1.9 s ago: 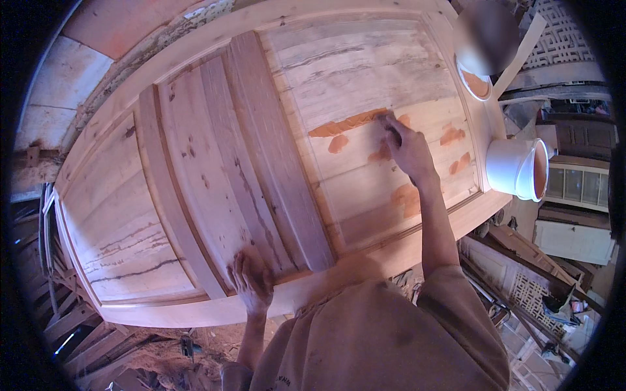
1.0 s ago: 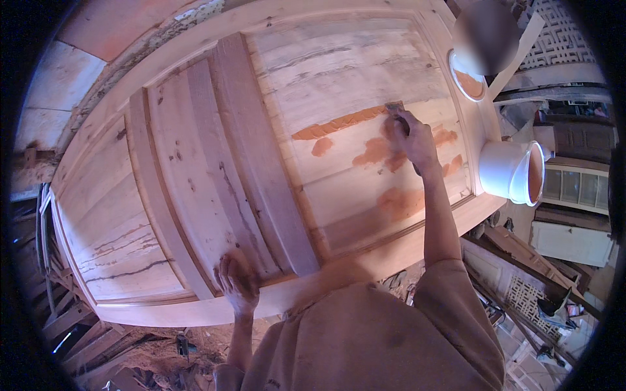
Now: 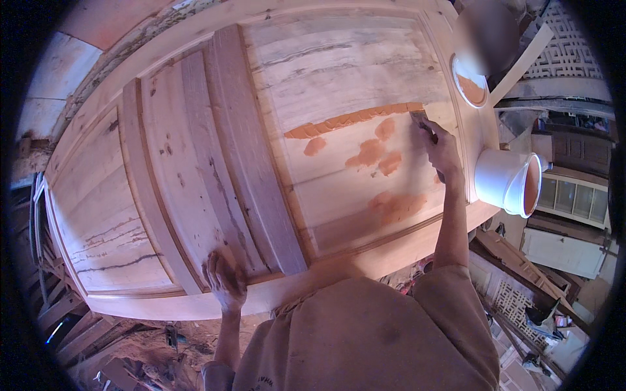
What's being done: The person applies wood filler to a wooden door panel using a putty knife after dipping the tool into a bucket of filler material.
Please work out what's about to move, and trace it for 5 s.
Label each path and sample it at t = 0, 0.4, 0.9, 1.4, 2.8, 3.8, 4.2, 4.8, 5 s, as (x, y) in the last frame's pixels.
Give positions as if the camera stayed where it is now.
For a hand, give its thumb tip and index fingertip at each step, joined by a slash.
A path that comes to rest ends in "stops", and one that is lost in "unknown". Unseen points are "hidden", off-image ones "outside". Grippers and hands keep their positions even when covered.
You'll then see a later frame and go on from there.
putty knife: (428, 132) (438, 123) (331, 134) (313, 135) (405, 157) (443, 153) (451, 153) (442, 136) (437, 158)
left hand: (236, 268)/(220, 257) (238, 270)/(221, 258) (238, 267)/(220, 255) (240, 268)/(223, 257) (233, 270)/(217, 257) (290, 203)/(254, 187) (287, 199)/(254, 185) (281, 193)/(253, 180) (282, 193)/(255, 179)
right hand: (426, 131)/(425, 119) (430, 132)/(428, 121) (340, 138)/(322, 123) (316, 139)/(300, 135) (414, 141)/(399, 141) (451, 139)/(436, 136) (457, 139)/(444, 131) (433, 131)/(428, 115) (428, 155)/(427, 132)

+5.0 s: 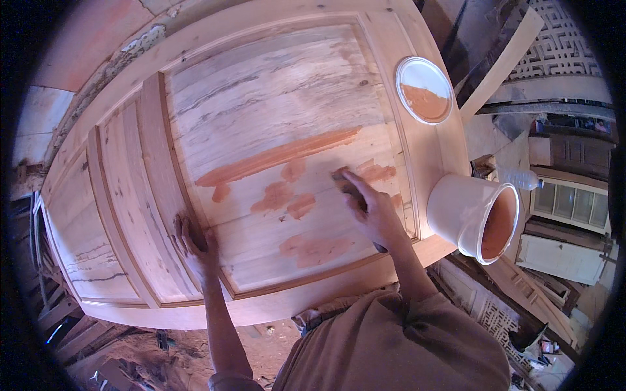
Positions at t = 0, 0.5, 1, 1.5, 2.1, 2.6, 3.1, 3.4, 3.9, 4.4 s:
putty knife: (357, 198) (375, 172) (395, 148) (391, 143) (397, 179) (387, 153) (389, 135) (372, 115) (369, 102) (384, 90)
left hand: (209, 229)/(184, 218) (209, 228)/(184, 218) (213, 226)/(187, 215) (214, 224)/(187, 213) (214, 223)/(188, 212) (210, 231)/(186, 220) (204, 243)/(185, 229) (207, 240)/(185, 230) (210, 237)/(187, 227) (212, 230)/(190, 220)
right hand: (347, 195)/(345, 168) (375, 180)/(376, 160) (385, 146)/(383, 141) (373, 137)/(373, 132) (384, 160)/(377, 148) (388, 135)/(378, 123) (389, 121)/(385, 110) (366, 116)/(367, 102) (367, 105)/(372, 88) (376, 91)/(378, 86)

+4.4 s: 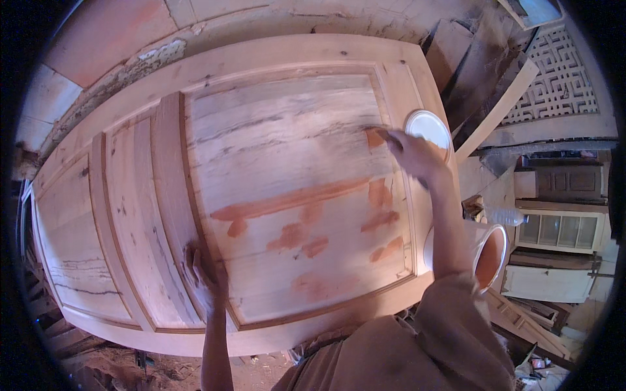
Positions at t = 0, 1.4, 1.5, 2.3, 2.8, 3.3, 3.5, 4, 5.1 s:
putty knife: (395, 143) (397, 122) (396, 124) (393, 150) (402, 135) (400, 154) (407, 162) (389, 132) (330, 242)
left hand: (218, 262)/(197, 250) (219, 260)/(198, 247) (218, 260)/(197, 247) (220, 256)/(199, 244) (218, 258)/(197, 246) (219, 259)/(198, 247) (219, 257)/(198, 244) (219, 259)/(198, 247) (230, 251)/(203, 237)
right hand: (389, 144)/(389, 138) (385, 120)/(388, 122) (386, 122)/(391, 126) (386, 150)/(385, 135) (391, 134)/(391, 128) (387, 152)/(387, 146) (391, 161)/(391, 155) (373, 132)/(374, 129) (341, 221)/(324, 229)

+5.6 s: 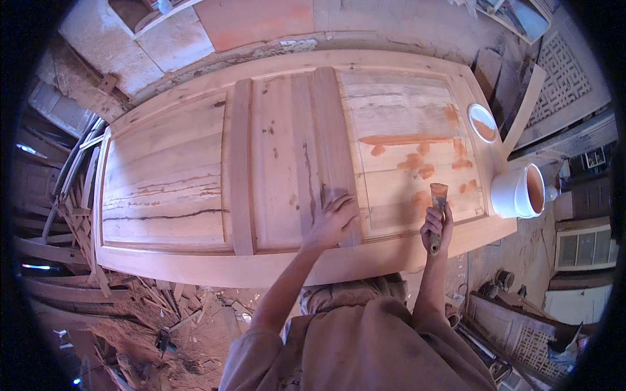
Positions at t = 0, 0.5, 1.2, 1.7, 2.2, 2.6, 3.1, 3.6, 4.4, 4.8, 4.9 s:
putty knife: (437, 215) (418, 173) (436, 123) (439, 122) (447, 118) (451, 116) (459, 113) (454, 116) (432, 131) (448, 139) (439, 126)
left hand: (353, 217)/(350, 200) (292, 265)/(277, 245) (290, 264)/(279, 248) (282, 274)/(270, 255) (280, 275)/(267, 256) (283, 276)/(267, 255) (285, 274)/(271, 256) (291, 277)/(278, 261) (297, 279)/(282, 259) (295, 272)/(280, 255) (294, 272)/(280, 255)
right hand: (449, 204)/(442, 205) (430, 164)/(419, 165) (434, 124)/(432, 114) (439, 124)/(437, 115) (445, 121)/(443, 114) (450, 120)/(449, 112) (454, 107)/(455, 113) (444, 112)/(450, 120) (427, 120)/(426, 125) (440, 132)/(440, 122) (439, 127)/(438, 116)

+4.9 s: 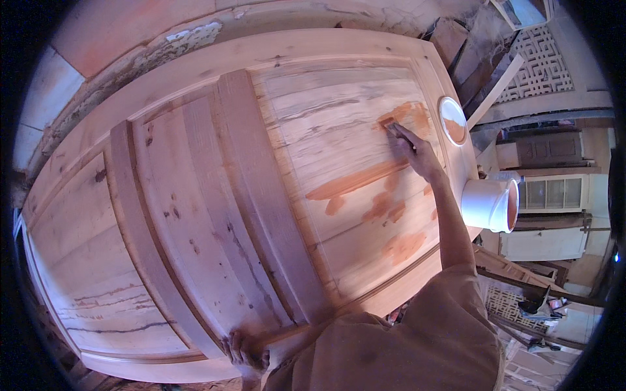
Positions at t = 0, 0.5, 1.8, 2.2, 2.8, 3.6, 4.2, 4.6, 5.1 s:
putty knife: (402, 137) (398, 124) (419, 115) (408, 122) (380, 172) (377, 186) (305, 122) (293, 114) (292, 117)
left hand: (268, 350)/(245, 337) (262, 352)/(241, 338) (266, 351)/(243, 336) (271, 356)/(246, 338) (272, 351)/(247, 335) (237, 281)/(210, 268) (256, 232)/(221, 203) (259, 234)/(221, 205) (258, 228)/(221, 201)
right hand: (402, 140)/(400, 122) (399, 131)/(395, 116) (406, 105)/(412, 113) (394, 115)/(401, 127) (365, 152)/(360, 154) (385, 171)/(369, 166) (306, 124)/(306, 102) (294, 121)/(293, 98) (292, 120)/(292, 105)

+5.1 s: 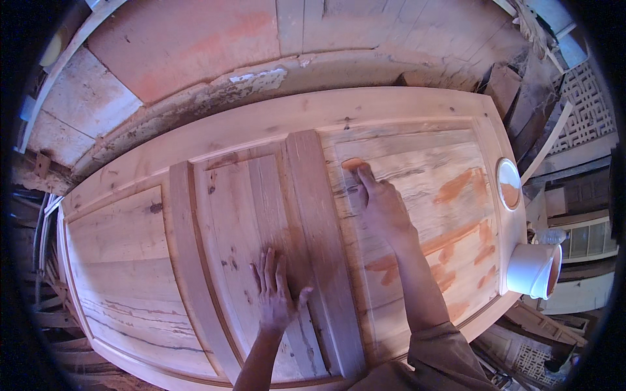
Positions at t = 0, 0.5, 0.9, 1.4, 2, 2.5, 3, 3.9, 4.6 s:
putty knife: (360, 183) (379, 177) (391, 177) (409, 166) (419, 173) (434, 171) (365, 151) (392, 152) (448, 170)
left hand: (313, 287)/(282, 256) (314, 283)/(283, 253) (312, 281)/(282, 253) (309, 277)/(282, 251) (310, 277)/(281, 251) (313, 276)/(284, 251) (313, 274)/(284, 249) (304, 273)/(279, 251) (300, 273)/(273, 249)
right hand: (360, 187)/(360, 169) (381, 181)/(380, 167) (391, 179)/(391, 163) (406, 167)/(405, 153) (419, 169)/(419, 155) (419, 168)/(411, 153) (359, 160)/(346, 153) (397, 158)/(384, 151) (444, 164)/(442, 149)

